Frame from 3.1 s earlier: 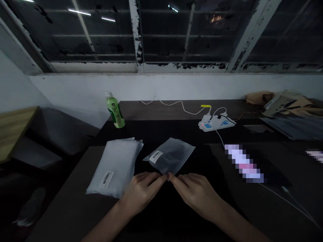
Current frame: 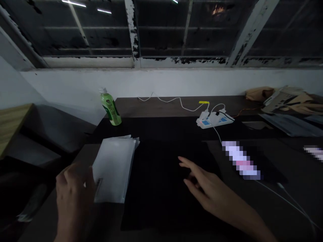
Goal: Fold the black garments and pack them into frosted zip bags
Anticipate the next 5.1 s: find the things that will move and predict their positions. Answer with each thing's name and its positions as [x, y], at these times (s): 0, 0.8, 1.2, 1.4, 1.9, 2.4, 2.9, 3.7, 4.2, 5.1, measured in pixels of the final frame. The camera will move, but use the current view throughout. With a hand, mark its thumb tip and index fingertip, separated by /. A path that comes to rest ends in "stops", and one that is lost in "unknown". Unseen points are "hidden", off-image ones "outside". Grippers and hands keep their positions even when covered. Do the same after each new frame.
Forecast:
black garment: [161, 180] [190, 192] [167, 185] [159, 180] [164, 176] [176, 175] [178, 195] [170, 171] [167, 167] [171, 168]
left hand: [93, 170]/[86, 163] [182, 196]/[186, 185] [137, 169]/[133, 163] [112, 167]/[108, 156] [132, 149]/[139, 147] [124, 143]/[122, 143] [131, 141]/[133, 143] [156, 164]/[154, 146] [145, 153]/[146, 141] [141, 149]/[143, 142]
right hand: [189, 180]/[181, 158] [217, 187]/[214, 180] [197, 186]/[196, 170] [200, 185]/[196, 179] [200, 169]/[199, 168] [228, 149]/[226, 149] [234, 142]/[232, 143] [186, 165]/[184, 150] [186, 157]/[182, 146] [202, 147]/[198, 146]

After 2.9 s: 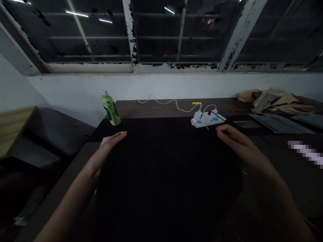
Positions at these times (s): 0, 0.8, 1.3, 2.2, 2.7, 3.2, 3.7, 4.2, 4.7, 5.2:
black garment: [169, 178] [165, 165] [163, 161] [166, 162] [165, 163] [167, 158] [167, 162] [167, 166] [166, 167] [170, 166]
left hand: [129, 133]/[131, 137] [152, 158]/[151, 142] [142, 148]/[143, 138] [139, 145]/[140, 139] [136, 140]/[140, 136] [137, 128]/[137, 127] [126, 160]/[126, 158] [135, 173]/[137, 166] [157, 183]/[147, 157] [145, 169]/[143, 160]
right hand: [216, 133]/[216, 134] [179, 159]/[178, 146] [180, 152]/[177, 142] [194, 142]/[191, 142] [187, 138]/[184, 137] [192, 124]/[193, 125] [210, 161]/[208, 161] [201, 157]/[195, 156] [188, 166]/[185, 154] [203, 155]/[203, 154]

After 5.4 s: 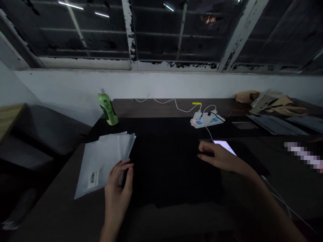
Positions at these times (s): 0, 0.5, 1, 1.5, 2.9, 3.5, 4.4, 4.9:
frosted zip bag with barcode label: [101, 163] [101, 163] [101, 163] [101, 163] [101, 160] [149, 136] [164, 145] [166, 143]
black garment: [167, 168] [161, 168] [156, 171] [142, 176] [164, 170] [172, 170] [165, 156] [165, 148]
left hand: [132, 169]/[133, 165] [127, 169]/[128, 165] [123, 170]/[126, 166] [110, 187]/[111, 179] [115, 169]/[117, 175] [135, 155]/[146, 149] [157, 169]/[167, 156] [146, 164]/[154, 155]
right hand: [199, 156]/[203, 155] [192, 157]/[190, 157] [181, 165]/[182, 166] [160, 164]/[160, 157] [161, 170]/[162, 169] [175, 177]/[174, 178] [168, 160]/[165, 158] [167, 163]/[161, 157]

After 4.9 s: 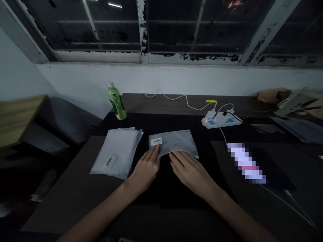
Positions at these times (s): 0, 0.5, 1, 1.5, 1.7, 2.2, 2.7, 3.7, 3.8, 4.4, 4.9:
frosted zip bag with barcode label: [173, 143] [171, 145] [178, 147] [175, 146] [172, 146] [170, 151] [171, 153] [170, 152] stops
left hand: [151, 163]/[161, 154] [161, 169]/[173, 159] [165, 177]/[171, 160] [163, 168]/[171, 161] [162, 163]/[171, 161] [158, 166]/[164, 159] [152, 162]/[166, 152] [189, 181]/[190, 170] [189, 179]/[188, 173] [186, 177]/[187, 172] [178, 171]/[182, 167]
right hand: [174, 165]/[168, 157] [168, 167]/[168, 157] [194, 180]/[182, 171] [194, 171]/[182, 163] [197, 169]/[186, 165] [190, 168]/[188, 162] [187, 159]/[184, 159] [196, 172]/[192, 177] [196, 172]/[191, 176] [195, 174]/[188, 179] [196, 171]/[197, 183]

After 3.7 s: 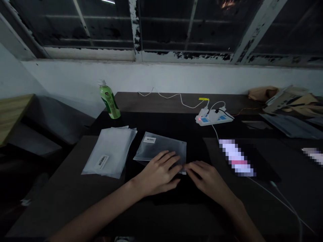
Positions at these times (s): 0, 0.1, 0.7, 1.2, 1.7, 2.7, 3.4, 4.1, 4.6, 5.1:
frosted zip bag with barcode label: [163, 149] [162, 149] [160, 149] [161, 148] [171, 149] [163, 112] [162, 115] stops
black garment: [165, 147] [165, 148] [162, 148] [164, 146] [171, 149] [164, 114] stops
black garment: [177, 196] [177, 196] [177, 196] [177, 196] [177, 196] [177, 196] [170, 164] [171, 169] stops
left hand: [181, 178]/[182, 167] [181, 176]/[181, 169] [179, 173]/[179, 169] [170, 168]/[174, 164] [144, 161]/[151, 157] [142, 160]/[142, 154] [143, 131]/[147, 130] [129, 189]/[132, 190] [170, 179]/[174, 165] [160, 192]/[151, 159]
right hand: [189, 168]/[184, 173] [188, 169]/[184, 173] [187, 170]/[181, 175] [188, 167]/[189, 179] [203, 160]/[200, 163] [174, 124]/[173, 112] [192, 136]/[189, 135] [219, 189]/[218, 192] [184, 175]/[175, 165] [205, 167]/[199, 155]

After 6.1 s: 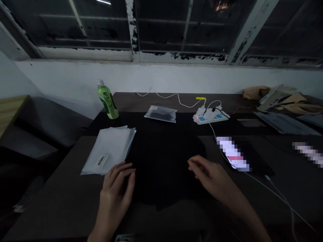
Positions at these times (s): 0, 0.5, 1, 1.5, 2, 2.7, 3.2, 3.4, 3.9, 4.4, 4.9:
black garment: [164, 168] [170, 170] [169, 167] [163, 169] [164, 173] [165, 166] [174, 169] [172, 168] [165, 165] [163, 156] [162, 149]
frosted zip bag with barcode label: [108, 150] [108, 150] [108, 150] [108, 150] [108, 150] [107, 148] [151, 140] [155, 141] [168, 148] [162, 146] [158, 144]
left hand: [133, 176]/[137, 172] [154, 162]/[154, 162] [166, 191]/[166, 170] [136, 177]/[141, 169] [148, 173]/[159, 161] [116, 165]/[118, 165] [140, 153]/[147, 149] [148, 156]/[155, 153] [146, 166]/[162, 158] [141, 174]/[160, 158] [151, 169]/[160, 161]
right hand: [189, 163]/[187, 166] [184, 172]/[184, 175] [177, 174]/[179, 173] [188, 165]/[187, 159] [169, 186]/[164, 180] [169, 164]/[170, 169] [183, 164]/[182, 163] [176, 171]/[179, 165] [173, 171]/[167, 173] [170, 167]/[163, 169] [166, 158]/[162, 156]

